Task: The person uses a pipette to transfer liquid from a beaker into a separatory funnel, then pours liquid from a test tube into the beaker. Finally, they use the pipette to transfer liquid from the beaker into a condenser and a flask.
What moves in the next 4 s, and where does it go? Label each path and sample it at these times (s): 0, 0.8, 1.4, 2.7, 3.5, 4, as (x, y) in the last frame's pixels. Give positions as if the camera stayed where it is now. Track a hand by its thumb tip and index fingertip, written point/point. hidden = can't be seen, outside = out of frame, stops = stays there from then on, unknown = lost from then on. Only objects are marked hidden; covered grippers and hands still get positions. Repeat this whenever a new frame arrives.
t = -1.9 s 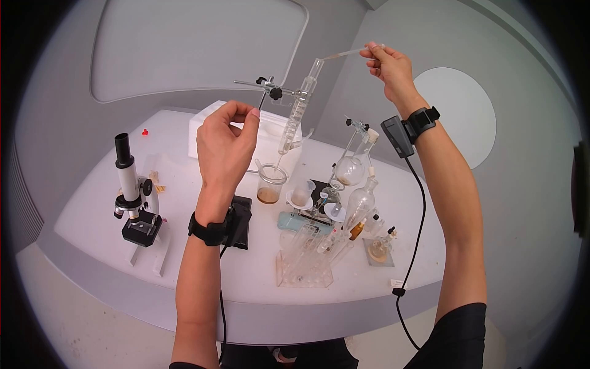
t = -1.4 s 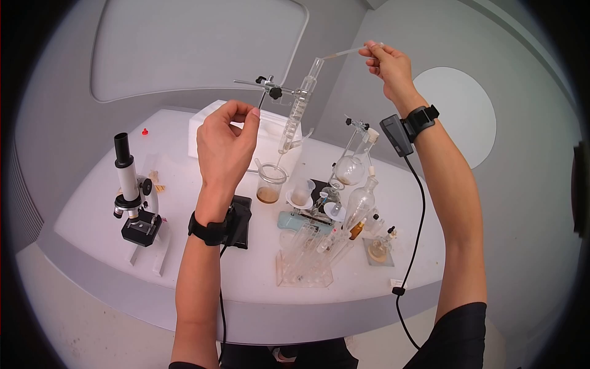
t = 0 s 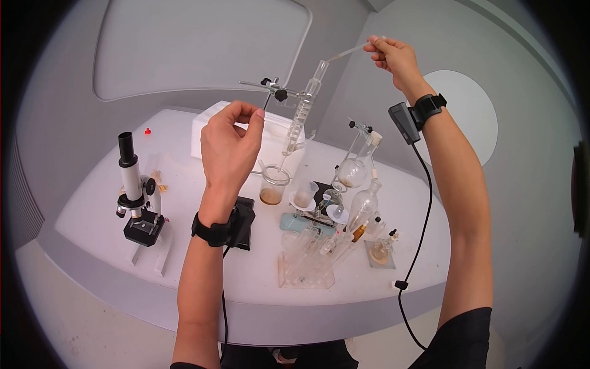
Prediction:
clear plastic pipette: (356, 48) (355, 47) (359, 50) (326, 180) (325, 184) (324, 184)
right hand: (372, 38)/(370, 43) (370, 36)/(368, 42) (381, 44)/(376, 47) (333, 172)/(329, 176) (331, 177)/(326, 181) (330, 177)/(325, 182)

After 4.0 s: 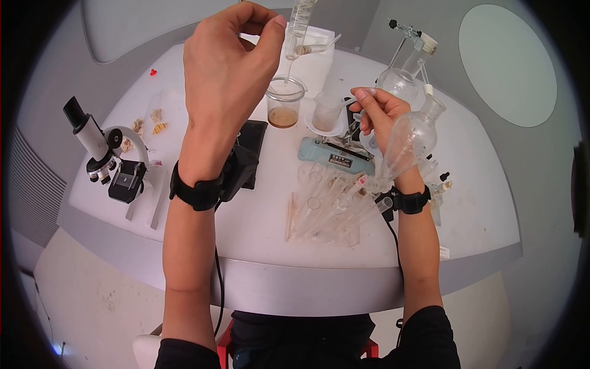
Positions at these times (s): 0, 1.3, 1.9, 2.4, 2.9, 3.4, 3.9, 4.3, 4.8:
clear plastic pipette: (350, 101) (349, 102) (348, 103) (348, 102) (349, 101) (349, 101) (349, 101) (352, 101) (392, 78)
left hand: (289, 19)/(275, 24) (293, 21)/(278, 27) (296, 24)/(281, 29) (294, 24)/(280, 30) (296, 24)/(281, 30) (297, 26)/(282, 31) (293, 26)/(278, 32) (284, 29)/(279, 32) (274, 16)/(270, 25)
right hand: (360, 91)/(353, 98) (357, 93)/(350, 95) (358, 94)/(350, 93) (357, 93)/(350, 94) (357, 92)/(350, 93) (357, 91)/(351, 92) (357, 91)/(351, 92) (358, 90)/(354, 92) (426, 75)/(412, 73)

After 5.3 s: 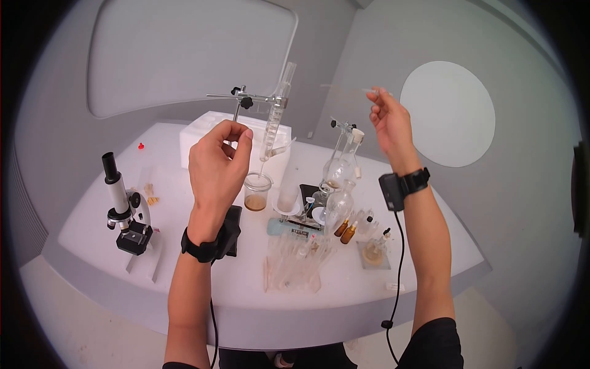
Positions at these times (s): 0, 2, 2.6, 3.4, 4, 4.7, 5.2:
clear plastic pipette: (357, 89) (326, 55) (326, 53) (325, 53) (324, 52) (337, 143) (310, 182)
left hand: (248, 133)/(245, 138) (235, 129)/(234, 133) (235, 129)/(234, 133) (235, 128)/(234, 134) (235, 130)/(234, 134) (247, 132)/(240, 137) (257, 139)/(253, 141)
right hand: (384, 90)/(374, 91) (344, 47)/(338, 52) (344, 44)/(339, 50) (342, 44)/(337, 49) (343, 42)/(337, 47) (361, 135)/(354, 136) (316, 174)/(314, 180)

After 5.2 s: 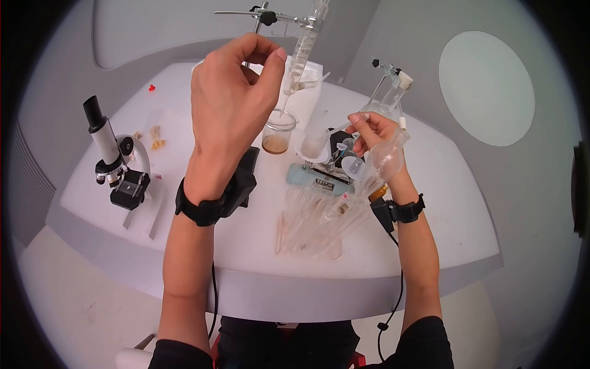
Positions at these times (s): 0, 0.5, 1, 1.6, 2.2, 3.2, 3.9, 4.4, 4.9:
clear plastic pipette: (346, 125) (338, 134) (337, 134) stops
left hand: (279, 55)/(273, 60) (301, 63)/(285, 67) (310, 69)/(295, 69) (312, 71)/(296, 73) (305, 66)/(291, 67) (302, 64)/(289, 68) (296, 63)/(284, 65) (296, 62)/(283, 64) unknown
right hand: (355, 116)/(351, 123) (345, 125)/(342, 132) (345, 125)/(340, 131) (344, 125)/(337, 130) (340, 124)/(334, 129) (338, 123)/(335, 129) (338, 124)/(336, 126) stops

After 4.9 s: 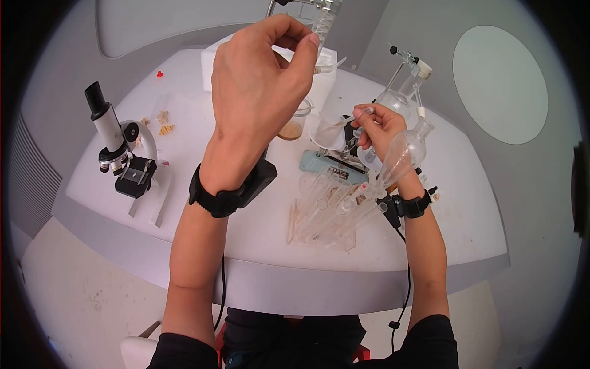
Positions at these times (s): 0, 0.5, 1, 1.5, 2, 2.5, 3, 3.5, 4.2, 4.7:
clear plastic pipette: (350, 119) (357, 115) (404, 67) outside outside outside outside outside stops
right hand: (357, 110)/(354, 111) (366, 108)/(362, 110) (444, 71)/(430, 68) outside outside outside outside outside stops

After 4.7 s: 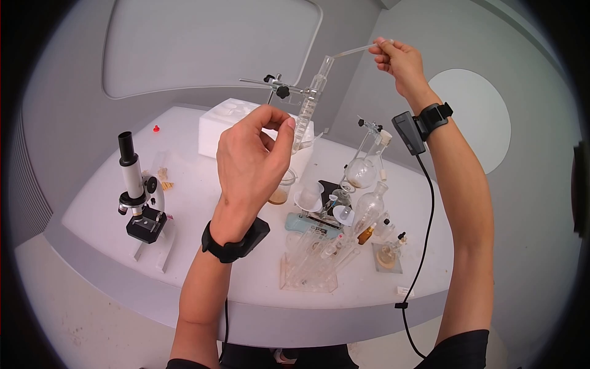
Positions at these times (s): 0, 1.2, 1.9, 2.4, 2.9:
clear plastic pipette: (362, 48) (376, 60) (340, 174) (323, 143) hidden
left hand: (290, 123)/(286, 128) (286, 122)/(280, 125) (295, 128)/(290, 130) (292, 127)/(286, 129) (270, 115)/(264, 115)
right hand: (380, 40)/(375, 45) (398, 55)/(393, 58) (352, 165)/(346, 167) (334, 139)/(328, 138) (289, 159)/(291, 158)

